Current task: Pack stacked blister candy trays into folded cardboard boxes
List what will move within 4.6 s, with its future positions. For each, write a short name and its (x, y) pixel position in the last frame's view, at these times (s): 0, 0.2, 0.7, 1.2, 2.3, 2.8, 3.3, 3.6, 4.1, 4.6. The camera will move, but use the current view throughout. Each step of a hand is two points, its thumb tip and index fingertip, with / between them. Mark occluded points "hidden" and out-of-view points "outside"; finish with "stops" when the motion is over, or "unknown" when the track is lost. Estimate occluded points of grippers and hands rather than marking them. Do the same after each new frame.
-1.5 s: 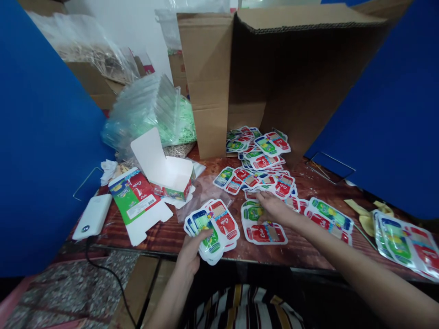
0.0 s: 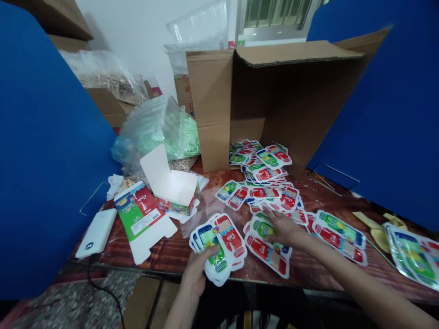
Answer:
stack of blister candy trays: (219, 247) (218, 247) (219, 247) (219, 248) (217, 243) (240, 251) (255, 259) (253, 245) (259, 240) (269, 238)
smaller stack of blister candy trays: (269, 244) (269, 251) (269, 251) (269, 251) (264, 246) (289, 213) (261, 240) hidden hidden hidden
red and green candy tray: (232, 194) (232, 194) (232, 194) (239, 182) (245, 190) stops
left hand: (219, 246)/(214, 239) (218, 246)/(213, 240) (218, 246)/(212, 239) (218, 246)/(212, 239) (219, 247)/(214, 239) (235, 254)/(238, 244) (245, 244)/(249, 243) (240, 234)/(247, 237) (236, 225)/(255, 238) (275, 262)/(242, 211)
right hand: (268, 239)/(265, 211) (257, 208)/(261, 209) (241, 195)/(244, 202) (244, 186)/(244, 188) (260, 243)/(272, 230) (284, 221)/(290, 205) (272, 251)/(262, 238) (279, 288)/(259, 230) (269, 262)/(262, 229) (278, 259)/(271, 232)

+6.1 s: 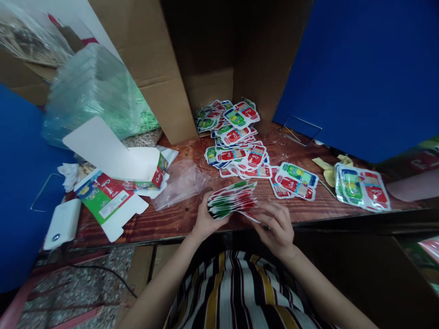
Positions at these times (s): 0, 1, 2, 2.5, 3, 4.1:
right hand: (255, 219)/(254, 218) (250, 216)/(256, 200) (248, 216)/(255, 210) (243, 216)/(254, 189) (244, 216)/(252, 195) (245, 216)/(251, 205)

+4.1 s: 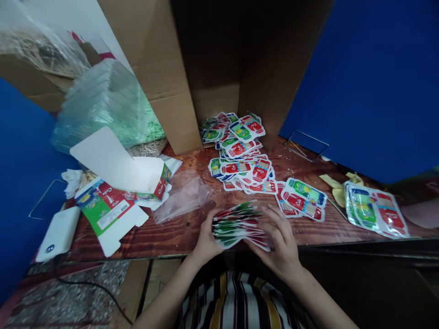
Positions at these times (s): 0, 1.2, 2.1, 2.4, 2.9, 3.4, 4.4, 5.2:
stack of blister candy trays: (239, 225) (238, 226) (219, 230) (217, 234) (215, 235) (215, 235) (216, 237) (246, 228)
red and green candy tray: (219, 167) (219, 167) (217, 175) (215, 195) (211, 195) hidden hidden hidden
few red and green candy trays: hidden (236, 169) (233, 171) (233, 189) (239, 190) (217, 196) (218, 198) (254, 211)
left hand: (236, 240)/(224, 213) (236, 239)/(226, 213) (215, 240)/(207, 223) (213, 244)/(205, 225) (213, 245)/(205, 227) (212, 246)/(204, 227) (212, 245)/(204, 227) (242, 237)/(234, 220)
right hand: (250, 237)/(258, 228) (250, 237)/(254, 229) (237, 181)/(228, 175) (237, 206)/(230, 196) (242, 186)/(245, 182) (219, 190)/(229, 193) (226, 194)/(230, 191) (260, 212)/(256, 207)

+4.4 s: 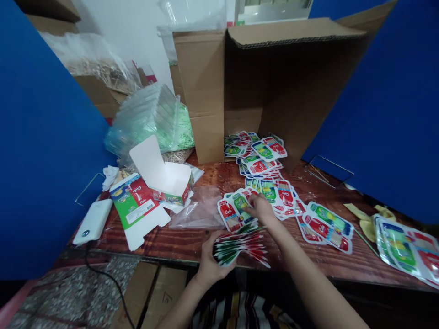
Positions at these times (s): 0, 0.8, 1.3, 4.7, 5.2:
stack of blister candy trays: (239, 249) (269, 245) (266, 235) (207, 183) (212, 191)
few red and green candy trays: (237, 211) (278, 229) hidden hidden hidden
open printed box with white lid: (172, 184) (172, 184) (172, 184) (209, 193) (212, 195)
left hand: (234, 256)/(229, 236) (265, 254)/(258, 234) (265, 247)/(250, 221) unknown
right hand: (246, 208)/(250, 206) (284, 231)/(280, 225) (287, 255)/(279, 218) (215, 191)/(210, 172) (218, 180)/(220, 172)

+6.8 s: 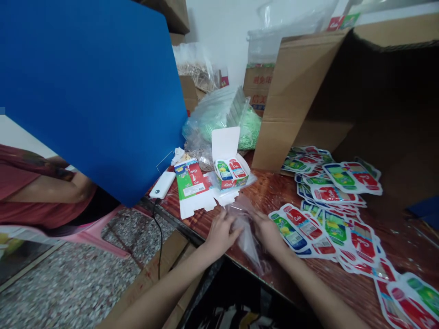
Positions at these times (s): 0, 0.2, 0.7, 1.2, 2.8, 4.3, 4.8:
clear plastic bag: (247, 230) (269, 190) (238, 169) hidden (244, 175) stops
foldable printed carton blank: (192, 185) (192, 185) (192, 185) (191, 180) hidden hidden outside
left hand: (239, 224)/(239, 214) (215, 196)/(214, 189) (188, 193)/(177, 188) (195, 192)/(182, 190) unknown
right hand: (259, 220)/(249, 210) (293, 184)/(288, 173) (252, 160)/(251, 159) unknown

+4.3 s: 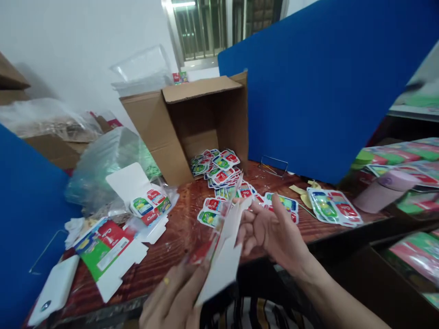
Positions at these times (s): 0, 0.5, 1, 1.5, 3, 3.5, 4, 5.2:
foldable printed carton blank: hidden (237, 257) (235, 238) (232, 248) (196, 276) (191, 285) (186, 277) (193, 284)
right hand: (266, 202)/(235, 205) (246, 222)/(248, 221) (258, 233)/(261, 228) (266, 256)/(273, 253) (215, 268)/(204, 249) (216, 283)/(200, 278) (202, 269)/(192, 260) (188, 273)/(182, 262)

